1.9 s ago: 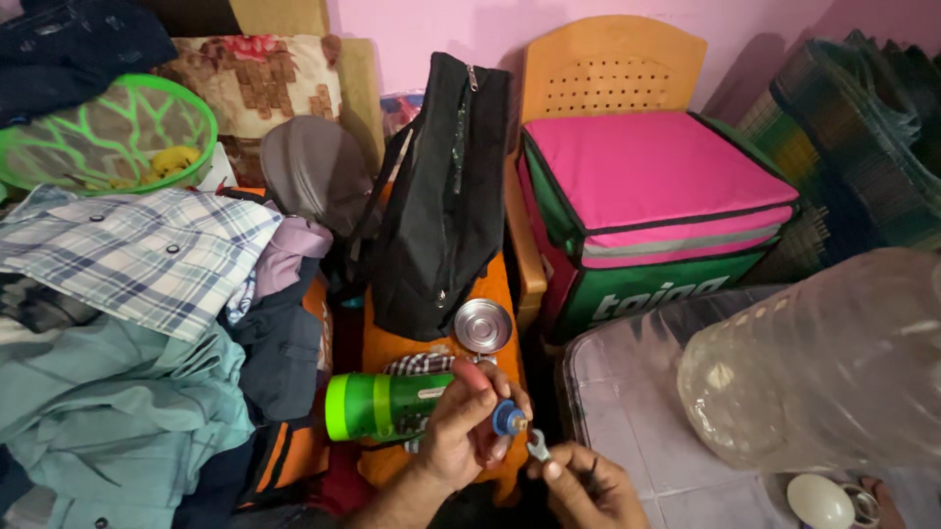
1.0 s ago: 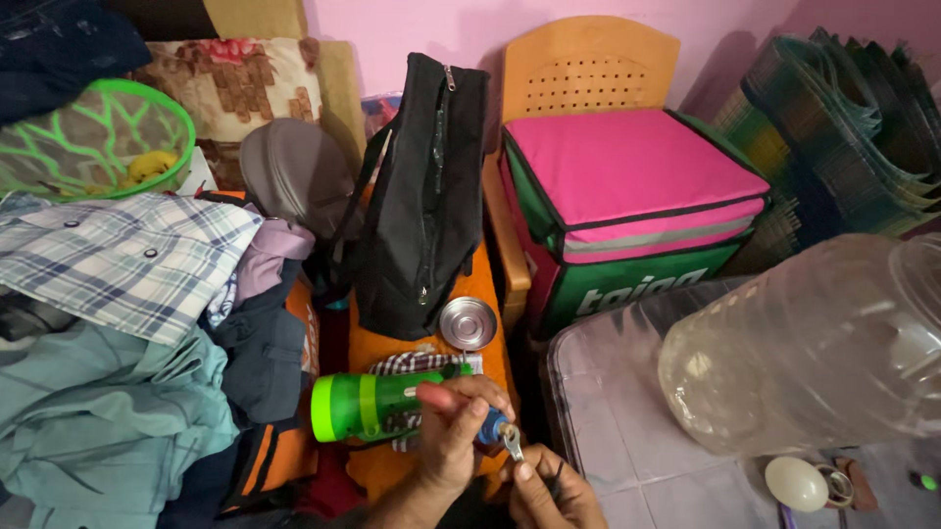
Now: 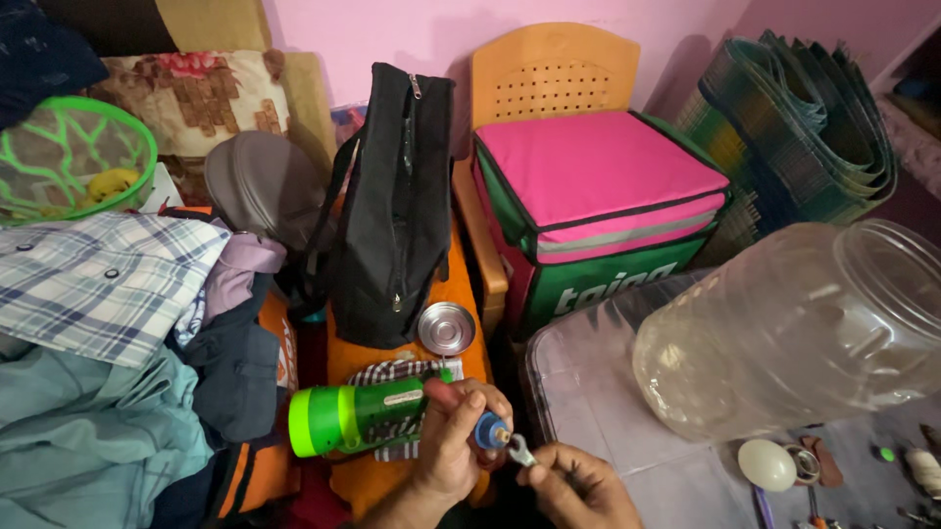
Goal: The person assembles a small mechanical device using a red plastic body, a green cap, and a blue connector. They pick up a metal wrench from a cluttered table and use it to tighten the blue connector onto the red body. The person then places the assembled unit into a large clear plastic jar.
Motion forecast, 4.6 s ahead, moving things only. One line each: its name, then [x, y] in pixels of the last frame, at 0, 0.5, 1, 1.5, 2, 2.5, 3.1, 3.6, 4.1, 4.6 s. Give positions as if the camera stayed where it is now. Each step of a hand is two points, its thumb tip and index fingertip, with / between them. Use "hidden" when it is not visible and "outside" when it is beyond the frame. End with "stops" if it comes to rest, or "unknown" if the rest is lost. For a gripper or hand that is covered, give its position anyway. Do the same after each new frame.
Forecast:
red plastic tap body with blue connector: [469, 413] [480, 424] [482, 410] [484, 412] [502, 419] [495, 410] [499, 421] [512, 428] [509, 429] [525, 441]
small metal wrench: [522, 454] [522, 462] [552, 442] [540, 452] [549, 457] [558, 447] [553, 453] [557, 471] [570, 470] [577, 485]
left hand: [475, 394]/[494, 414] [492, 404]/[505, 429] [483, 387]/[503, 406] [487, 402]/[510, 406] [508, 391]/[527, 426] [494, 390]/[516, 399] [516, 422]/[529, 414] [526, 412]/[536, 429] [520, 401]/[532, 424] [540, 445]/[553, 435]
right hand: [536, 471]/[527, 479] [532, 477]/[528, 477] [561, 468]/[553, 436] [541, 478]/[540, 443] [559, 478]/[559, 447] [577, 472]/[560, 465] [573, 479]/[551, 493] [572, 485]/[560, 482] [590, 482]/[570, 492] [593, 503]/[570, 510]

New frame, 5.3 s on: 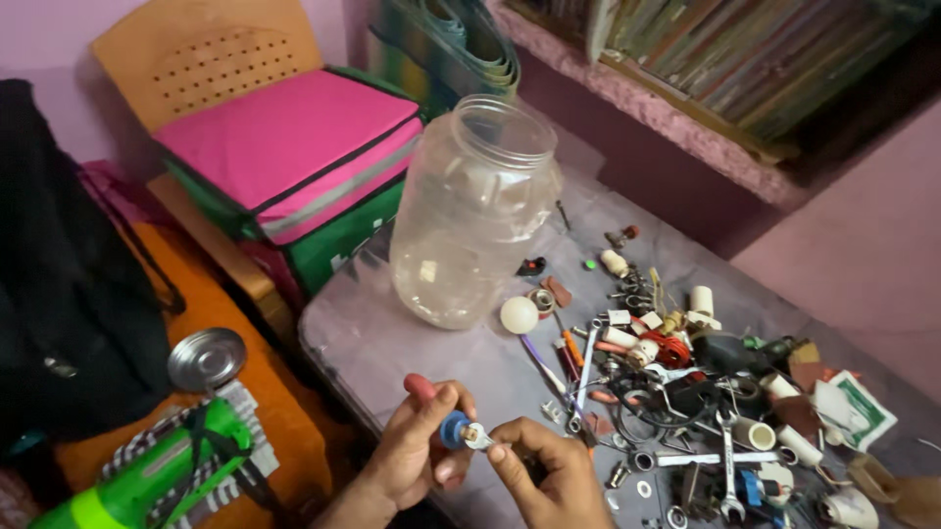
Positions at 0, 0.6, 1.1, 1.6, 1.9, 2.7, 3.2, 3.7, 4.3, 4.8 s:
red plastic tap body with blue connector: [438, 413] [508, 425] [629, 422] [710, 417] [704, 440] [695, 458] [722, 450] [699, 461] [705, 433] [702, 457]
small metal wrench: [481, 439] [560, 444] [674, 445] [765, 466] [755, 499] [757, 492] [743, 472] [752, 500] [739, 473] [753, 498]
left hand: [444, 387]/[466, 415] [528, 437]/[537, 421] [658, 450]/[653, 418] [736, 443]/[736, 407] [707, 423]/[728, 449] [701, 432]/[724, 472] [745, 468]/[742, 434] [705, 435]/[723, 478] [734, 469]/[732, 428] [708, 435]/[727, 473]
right hand: [490, 453]/[492, 452] [564, 462]/[563, 450] [690, 465]/[679, 448] [775, 491]/[771, 467] [762, 514]/[761, 494] [757, 508]/[764, 485] [756, 498]/[737, 481] [757, 513]/[759, 493] [744, 496]/[735, 478] [755, 508]/[755, 488]

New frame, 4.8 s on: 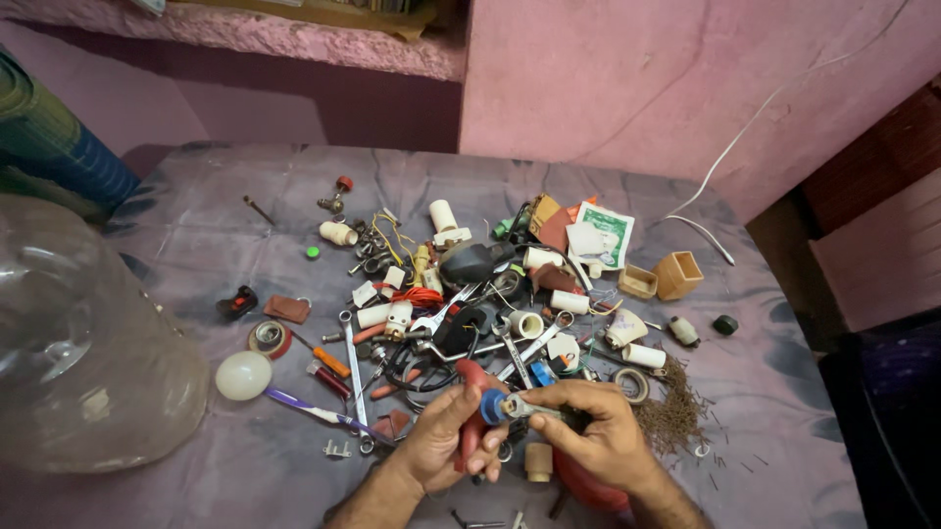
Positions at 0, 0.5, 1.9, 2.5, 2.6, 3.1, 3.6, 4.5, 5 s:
red plastic tap body with blue connector: [476, 404] [469, 393] [462, 386] [486, 403] [489, 408] [506, 409] [509, 409] [496, 381] [484, 370]
small metal wrench: [529, 410] [515, 397] hidden hidden hidden hidden hidden hidden hidden
green plastic cap: [608, 428] [608, 428] [608, 428] [618, 435] [620, 433] [607, 431] [627, 411] [539, 375] [513, 385]
left hand: [467, 382]/[506, 397] [457, 377]/[496, 379] [449, 364]/[486, 373] [474, 377]/[507, 388] [479, 377]/[512, 393] [511, 408]/[530, 397] [519, 411]/[531, 394] [502, 372]/[518, 359] [479, 378]/[510, 361]
right hand: [534, 420]/[527, 399] [522, 410]/[511, 395] [642, 357]/[640, 331] [612, 468]/[633, 411] [613, 461]/[634, 410] [630, 445]/[616, 422] [656, 406]/[621, 427] [547, 410]/[559, 368] [514, 422]/[528, 376]

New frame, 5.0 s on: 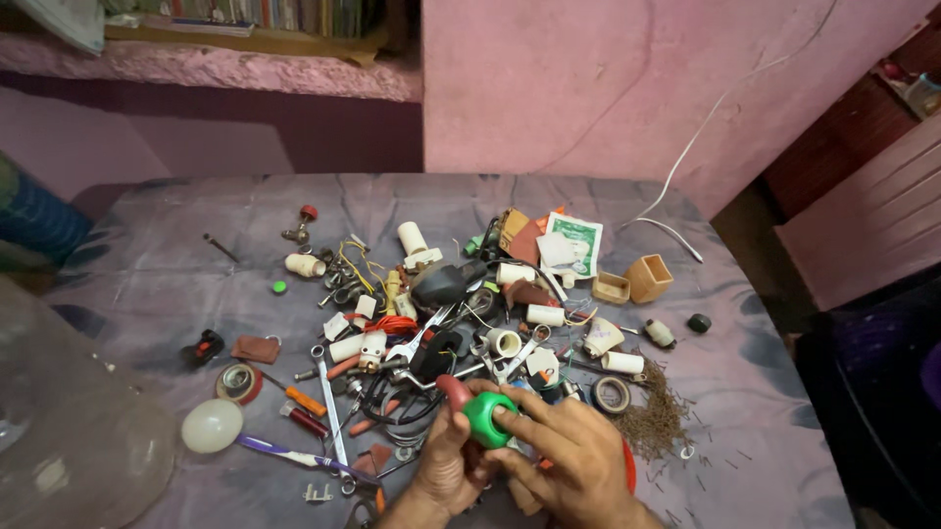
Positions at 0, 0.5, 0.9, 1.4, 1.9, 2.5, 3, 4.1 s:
left hand: [454, 415]/[487, 391] [456, 407]/[488, 397] [452, 408]/[490, 401] [463, 423]/[486, 407] [488, 424]/[500, 409] [478, 419]/[491, 401] [478, 420]/[495, 409] [471, 420]/[497, 411]
right hand: [493, 460]/[502, 411] [500, 460]/[517, 411] [493, 467]/[518, 410] [513, 450]/[521, 415] [539, 448]/[523, 430] [558, 411]/[551, 413] [558, 401]/[547, 407] [547, 438]/[543, 420]

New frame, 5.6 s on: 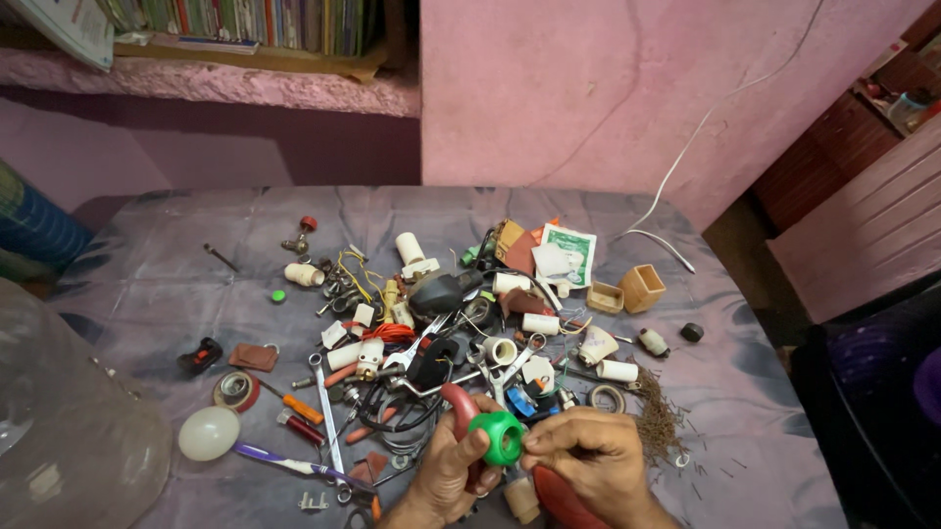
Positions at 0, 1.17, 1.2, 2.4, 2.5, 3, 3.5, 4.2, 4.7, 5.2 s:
red plastic tap body with blue connector: [465, 413] [469, 420] [470, 420] [457, 406] [452, 403] [458, 404] [457, 404] [457, 410] [449, 405] [444, 406]
green plastic cap: [497, 438] [503, 447] [503, 447] [487, 428] [483, 422] [490, 423] [491, 424] [495, 429] [488, 420] [482, 419]
left hand: [477, 433]/[497, 422] [492, 447]/[504, 424] [493, 447]/[504, 425] [454, 417]/[485, 409] [451, 413]/[482, 404] [464, 416]/[486, 406] [473, 419]/[487, 407] [492, 430]/[489, 413] [498, 433]/[484, 409] [496, 434]/[477, 404]
right hand: [532, 452]/[536, 444] [535, 456]/[526, 447] [535, 455]/[526, 447] [549, 430]/[523, 409] [566, 432]/[533, 397] [526, 441]/[533, 419] [532, 441]/[533, 428] [537, 454]/[540, 435] [528, 448]/[529, 432] [516, 437]/[517, 427]

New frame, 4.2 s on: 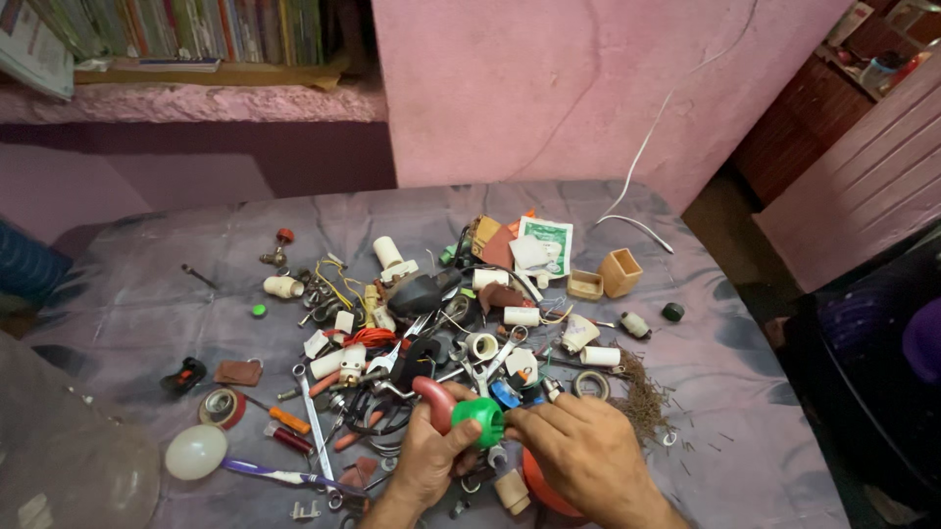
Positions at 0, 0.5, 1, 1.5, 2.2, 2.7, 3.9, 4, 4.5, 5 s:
red plastic tap body with blue connector: [440, 406] [432, 402] [426, 403] [425, 399] [434, 410] [461, 408] [455, 417] [454, 420] [477, 386] [449, 397]
green plastic cap: [478, 422] [471, 413] [464, 413] [464, 412] [457, 412] [471, 443] [492, 406] [490, 408] [520, 376] [493, 396]
left hand: [474, 423]/[473, 406] [481, 425]/[467, 403] [479, 426]/[459, 398] [476, 428]/[463, 397] [421, 376]/[455, 389] [454, 386]/[486, 429] [436, 391]/[474, 388] [435, 387]/[475, 382] [452, 392]/[474, 393] [425, 390]/[453, 406]
right hand: [516, 441]/[518, 423] [508, 436]/[508, 421] [496, 427]/[497, 417] [493, 425]/[497, 417] [481, 457]/[492, 385] [487, 473]/[465, 406] [487, 433]/[495, 381] [489, 432]/[492, 384] [518, 397]/[522, 352] [490, 424]/[498, 371]

